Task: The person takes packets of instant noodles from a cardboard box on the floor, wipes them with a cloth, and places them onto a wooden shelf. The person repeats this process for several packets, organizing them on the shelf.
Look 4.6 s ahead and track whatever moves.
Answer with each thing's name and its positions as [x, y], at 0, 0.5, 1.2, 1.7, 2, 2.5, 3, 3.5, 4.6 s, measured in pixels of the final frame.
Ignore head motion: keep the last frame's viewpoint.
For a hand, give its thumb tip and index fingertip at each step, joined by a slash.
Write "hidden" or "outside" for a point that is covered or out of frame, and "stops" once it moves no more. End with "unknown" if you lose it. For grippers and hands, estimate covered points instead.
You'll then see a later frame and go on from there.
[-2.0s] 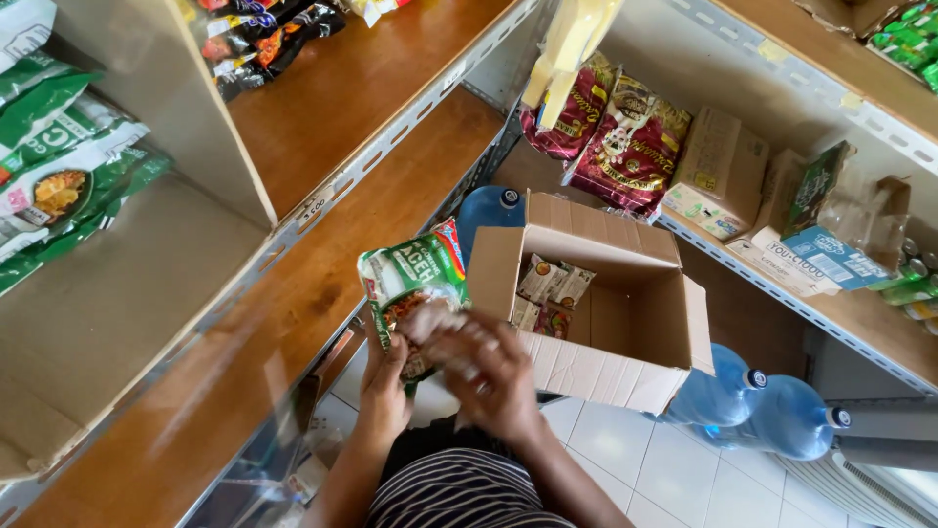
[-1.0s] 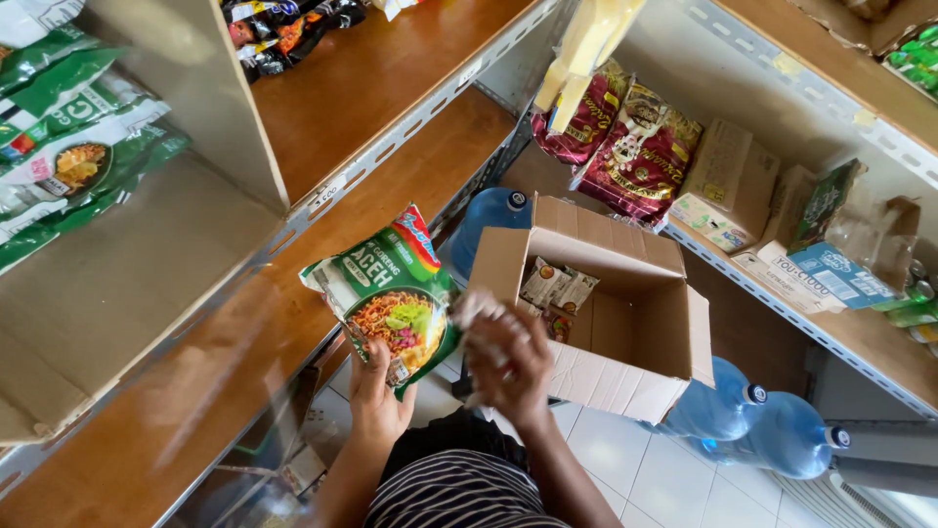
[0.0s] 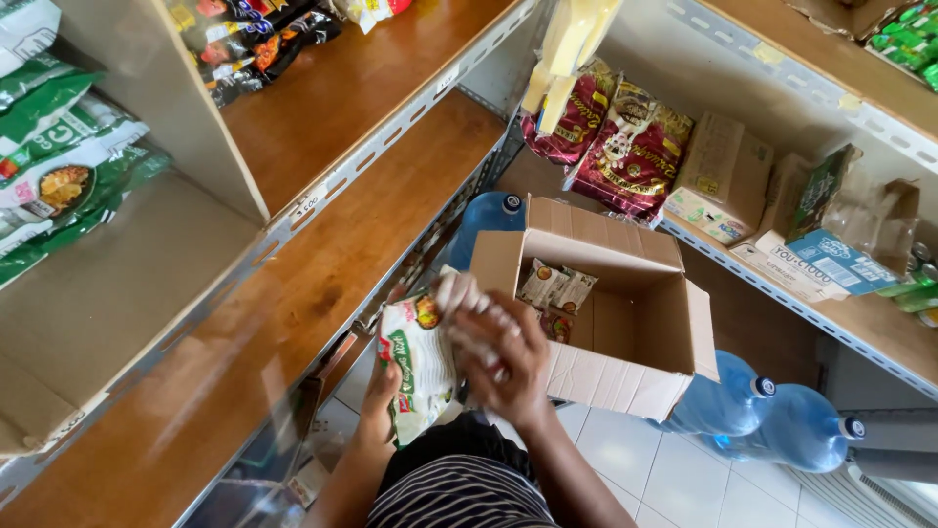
green instant noodle packet: [419, 359] [389, 350] [411, 335] [378, 335] [387, 359] [387, 325] outside outside hidden
checkered cloth: [466, 305] [477, 359] [441, 382] [398, 399] [471, 404] [484, 365] [458, 348] [458, 349] [508, 367]
left hand: [392, 364]/[408, 323] [347, 371]/[375, 334] [387, 374]/[400, 305] [340, 369]/[375, 334] [364, 371]/[382, 319] [398, 356]/[373, 307] outside outside unknown
right hand: [466, 349]/[468, 313] [472, 354]/[477, 323] [430, 425]/[451, 381] [398, 426]/[392, 411] [454, 385]/[451, 350] [453, 357]/[452, 329] [465, 364]/[453, 344] [464, 365]/[454, 345] [496, 384]/[496, 348]

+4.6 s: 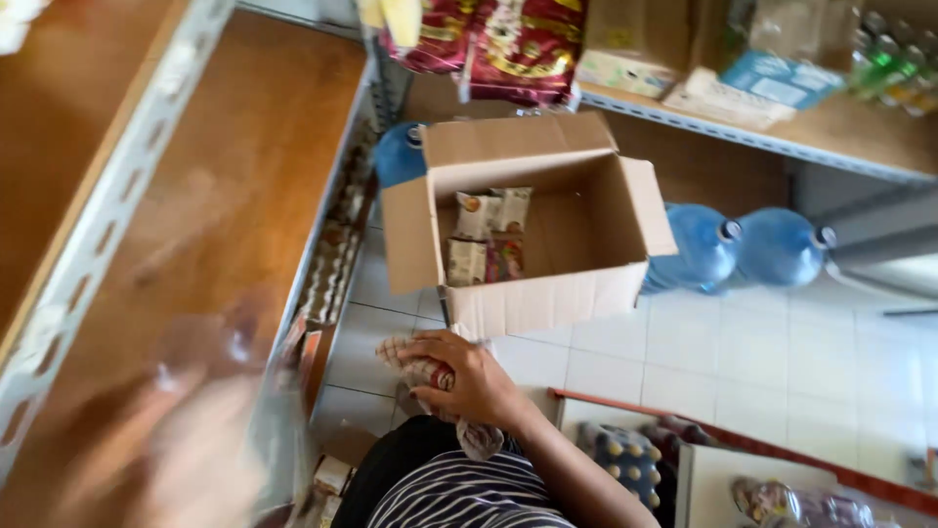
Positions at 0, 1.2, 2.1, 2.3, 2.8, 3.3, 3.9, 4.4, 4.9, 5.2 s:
checkered cloth: [425, 370] [584, 315] [525, 257] [463, 268] [405, 328] [305, 434] [350, 343] [319, 348] [357, 341] [436, 392]
green instant noodle packet: [475, 216] [439, 235] [468, 264] [458, 262] [420, 275] [315, 327] [262, 380] [317, 378] [335, 387] [331, 443]
right hand: [418, 394]/[405, 355] [575, 324]/[581, 300] [513, 251]/[520, 219] [460, 283]/[456, 255] [420, 341]/[398, 308] [330, 435]/[292, 409] [363, 388]/[336, 362] [341, 397]/[313, 374] [378, 377]/[354, 352] [420, 369]/[400, 341]

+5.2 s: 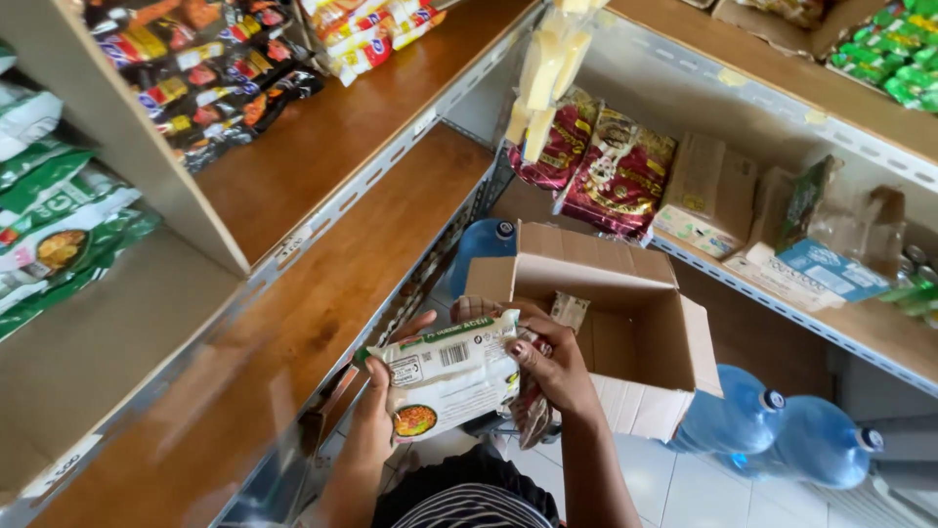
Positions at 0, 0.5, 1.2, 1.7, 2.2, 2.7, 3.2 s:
checkered cloth: [528, 367] [521, 353] [469, 336] [482, 344] [439, 341] [475, 324] [478, 314]
green instant noodle packet: [444, 375] [442, 380] [400, 338] [428, 358] [427, 386] stops
left hand: [367, 363]/[429, 322] [362, 345]/[421, 331] [358, 342]/[421, 310] [369, 360]/[420, 333] [365, 370]/[444, 349] [399, 413]/[419, 353] [394, 391]/[422, 347]
right hand: [524, 342]/[508, 323] [514, 344]/[507, 332] [464, 381]/[464, 358] [468, 379]/[468, 350] [428, 380]/[432, 354] [472, 361]/[473, 329] [475, 354]/[473, 320]

